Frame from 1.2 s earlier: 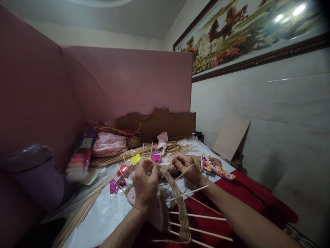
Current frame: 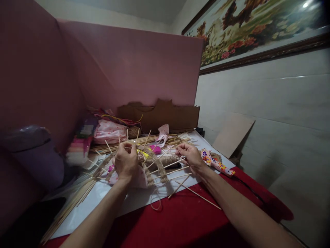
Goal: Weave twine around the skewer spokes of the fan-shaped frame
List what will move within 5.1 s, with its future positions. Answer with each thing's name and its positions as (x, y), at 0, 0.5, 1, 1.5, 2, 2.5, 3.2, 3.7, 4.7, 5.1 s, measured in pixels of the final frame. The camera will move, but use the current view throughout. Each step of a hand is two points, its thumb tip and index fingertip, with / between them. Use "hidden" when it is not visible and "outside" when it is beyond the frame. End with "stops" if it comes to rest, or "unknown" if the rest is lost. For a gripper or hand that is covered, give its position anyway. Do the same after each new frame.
fan-shaped skewer frame woven with twine: (138, 167) (137, 169) (136, 167) (135, 167) (135, 164) (133, 165) (133, 166) (134, 166) (131, 164) (130, 164)
left hand: (135, 145)/(132, 146) (138, 148)/(135, 148) (143, 148)/(140, 149) (153, 155)/(155, 158) (161, 160)/(157, 162) (161, 159)/(157, 161) (161, 161)/(159, 162) (162, 162)/(160, 164) (160, 157)/(156, 161) (160, 156)/(155, 160)
right hand: (177, 144)/(177, 150) (167, 162)/(170, 171) (164, 173)/(170, 176) (167, 169)/(171, 171) (167, 166)/(171, 168) (168, 162)/(168, 164) (166, 160)/(167, 163) (168, 161)/(167, 164) (166, 165)/(161, 163) (214, 162)/(210, 158)

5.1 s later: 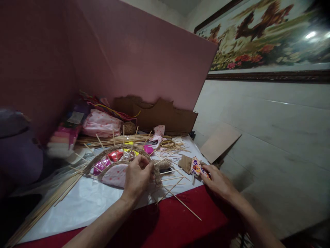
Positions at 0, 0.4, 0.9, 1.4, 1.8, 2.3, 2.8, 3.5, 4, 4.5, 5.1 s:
floral-patterned hot glue gun: (200, 169) (199, 169) (210, 164) (173, 169) (172, 169) (172, 169) (172, 169) (171, 170) stops
right hand: (202, 172)/(200, 167) (204, 175)/(200, 168) (206, 169)/(197, 173) (174, 173)/(177, 196) (172, 172)/(173, 189) (172, 174)/(173, 188) (173, 175)/(172, 189) (172, 175)/(168, 183) (172, 186)/(164, 180) (174, 190)/(165, 180) (177, 190)/(165, 180)

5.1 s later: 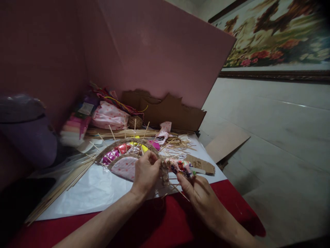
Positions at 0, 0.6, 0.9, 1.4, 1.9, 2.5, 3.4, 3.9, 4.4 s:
floral-patterned hot glue gun: (180, 167) (181, 167) (182, 167) (212, 161) (206, 169) (216, 173) stops
right hand: (186, 186)/(174, 175) (190, 188)/(176, 177) (183, 183)/(176, 179) (213, 168)/(212, 164) (207, 167)/(204, 166) (167, 165)/(167, 167) stops

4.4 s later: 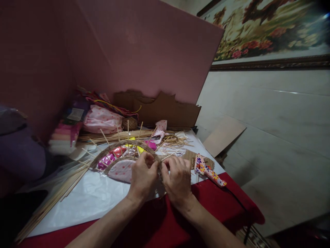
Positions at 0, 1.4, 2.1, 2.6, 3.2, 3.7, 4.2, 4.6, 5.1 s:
right hand: (164, 163)/(164, 166) (164, 163)/(163, 166) (164, 163)/(163, 166) (164, 162)/(163, 166) (187, 159)/(180, 160) (173, 164)/(172, 162) (164, 171)/(167, 169) stops

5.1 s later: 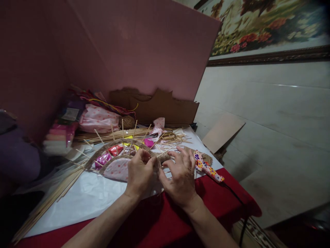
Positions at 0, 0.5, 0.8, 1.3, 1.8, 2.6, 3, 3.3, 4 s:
fan-shaped skewer frame woven with twine: (124, 163) (124, 162) (123, 162) (124, 163) (124, 163) (126, 162) (127, 161) (123, 154) (126, 156)
left hand: (154, 158)/(150, 160) (155, 158)/(152, 160) (154, 157)/(150, 159) (154, 158)/(151, 160) (154, 158)/(151, 160) (152, 156)/(150, 154) (152, 157)/(150, 153) (149, 146)/(144, 143) (152, 150)/(147, 146)
right hand: (162, 168)/(163, 167) (162, 167)/(163, 167) (160, 169)/(162, 167) (161, 168)/(163, 167) (161, 167)/(163, 167) (160, 167)/(163, 166) (166, 164)/(166, 164) (187, 167)/(188, 169) (159, 166)/(157, 169)

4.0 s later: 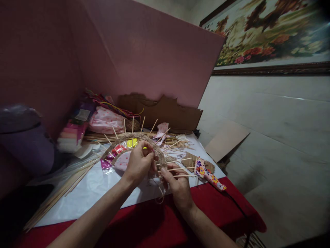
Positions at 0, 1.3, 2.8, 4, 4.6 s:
right hand: (162, 169)/(160, 171) (161, 167)/(163, 170) (162, 168)/(161, 170) (163, 171)/(163, 172) (175, 166)/(168, 169)

